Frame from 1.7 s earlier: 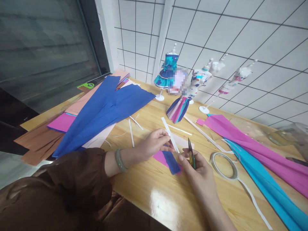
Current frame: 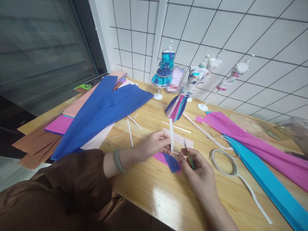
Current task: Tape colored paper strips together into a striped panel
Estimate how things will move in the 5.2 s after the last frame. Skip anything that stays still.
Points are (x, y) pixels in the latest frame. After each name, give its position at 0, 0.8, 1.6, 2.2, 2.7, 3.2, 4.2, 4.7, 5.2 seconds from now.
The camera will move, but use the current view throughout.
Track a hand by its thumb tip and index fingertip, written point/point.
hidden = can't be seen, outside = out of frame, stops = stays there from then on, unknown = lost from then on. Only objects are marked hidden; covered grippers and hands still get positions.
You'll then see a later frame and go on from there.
black and yellow thread snips: (189, 157) (177, 150) (178, 156) (181, 162) (180, 156) (180, 156) (178, 150) stops
left hand: (175, 141)/(170, 142) (168, 134)/(168, 137) (171, 136)/(169, 137) (175, 138)/(172, 140) stops
right hand: (180, 158)/(181, 153) (180, 154)/(174, 154) (178, 156)/(177, 164) (179, 155)/(173, 153) (180, 155)/(174, 148) stops

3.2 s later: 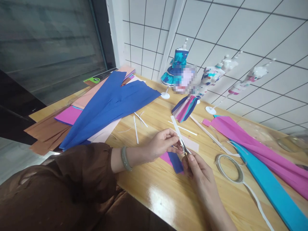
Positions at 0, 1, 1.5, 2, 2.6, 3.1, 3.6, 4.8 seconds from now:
black and yellow thread snips: (187, 157) (185, 151) (185, 149) (184, 149) (184, 149) (186, 149) stops
right hand: (189, 156)/(179, 151) (189, 155)/(179, 149) (188, 155)/(180, 150) (188, 154)/(180, 149) (187, 154)/(183, 147) (189, 153)/(185, 146) stops

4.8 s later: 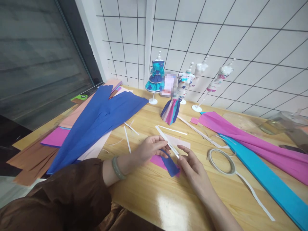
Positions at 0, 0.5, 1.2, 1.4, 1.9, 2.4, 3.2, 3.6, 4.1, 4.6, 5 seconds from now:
black and yellow thread snips: (177, 153) (177, 154) (187, 155) (187, 155) (185, 156) (186, 154) (189, 152) (188, 154) (187, 154) (182, 164) (268, 196)
left hand: (169, 142)/(168, 146) (167, 140)/(166, 144) (171, 145)/(170, 149) (170, 146)/(171, 150) (170, 146)/(173, 149) (169, 145)/(171, 148) (169, 145)/(169, 146) (169, 146)/(172, 148) (168, 145)/(174, 148) (168, 143)/(171, 143) (171, 142)/(173, 140)
right hand: (179, 155)/(177, 147) (181, 158)/(179, 147) (179, 158)/(182, 144) (179, 158)/(181, 145) (177, 159)/(178, 145) (178, 156)/(177, 143) (182, 155)/(179, 145) (178, 160)/(178, 148) (179, 157)/(179, 146) (181, 156)/(178, 172) (280, 196)/(246, 192)

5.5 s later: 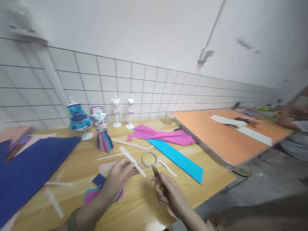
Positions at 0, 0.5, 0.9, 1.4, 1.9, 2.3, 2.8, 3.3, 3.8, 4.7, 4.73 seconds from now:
short white tape strip: (133, 162) (127, 156) (130, 161) (131, 162) (131, 161) (132, 162) (132, 162) (132, 163) (132, 163) (136, 161) (136, 161)
black and yellow thread snips: (160, 181) (153, 186) (147, 190) (147, 187) (146, 182) (145, 183) (144, 181) (145, 185) (144, 186) (142, 181) (142, 180)
left hand: (137, 164)/(137, 165) (128, 158)/(132, 158) (130, 163)/(135, 162) (133, 163)/(135, 162) (133, 162)/(134, 162) (135, 163)/(133, 164) (136, 163)/(137, 164) (134, 166)/(137, 166) (134, 166)/(137, 165) (137, 166)/(136, 168) (137, 166)/(136, 168)

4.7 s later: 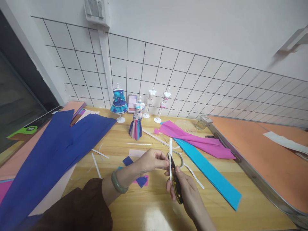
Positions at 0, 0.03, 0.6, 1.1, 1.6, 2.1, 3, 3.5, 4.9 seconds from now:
black and yellow thread snips: (176, 181) (176, 181) (175, 179) (174, 175) (174, 174) (174, 174) (174, 172) (176, 171) (173, 176)
left hand: (173, 165)/(169, 165) (173, 165)/(169, 165) (172, 163)/(169, 164) (173, 163)/(170, 163) (173, 163)/(170, 163) (173, 164)/(170, 164) (174, 165)/(171, 165) (175, 163)/(173, 162) (171, 156)/(169, 159)
right hand: (176, 166)/(166, 174) (177, 166)/(166, 174) (178, 164)/(166, 173) (175, 163)/(166, 173) (177, 163)/(166, 174) (177, 164)/(167, 175) (174, 165)/(170, 177) (177, 164)/(172, 176) (174, 167)/(169, 179)

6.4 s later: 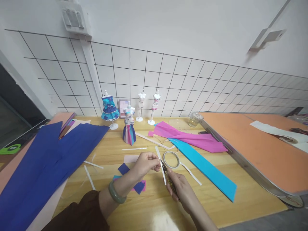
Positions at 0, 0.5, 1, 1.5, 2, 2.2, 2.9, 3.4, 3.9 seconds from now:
short white tape strip: (161, 165) (160, 165) (155, 157) (157, 160) (159, 164) (158, 162) (159, 163) stops
black and yellow thread snips: (169, 178) (169, 180) (169, 183) (175, 170) (175, 170) (178, 167) (168, 179) (166, 175) (164, 172)
left hand: (162, 161)/(159, 162) (161, 161)/(159, 162) (156, 154)/(154, 157) (158, 156)/(155, 157) (158, 160)/(158, 160) (157, 157)/(156, 158) (161, 158)/(157, 160) (163, 162)/(159, 163) (162, 163)/(159, 164)
right hand: (167, 167)/(168, 187) (167, 168)/(167, 185) (168, 173)/(164, 186) (166, 173)/(166, 174) (166, 173)/(166, 176) (175, 169)/(170, 173) (167, 168)/(163, 180) (167, 164)/(160, 174) (165, 163)/(160, 173)

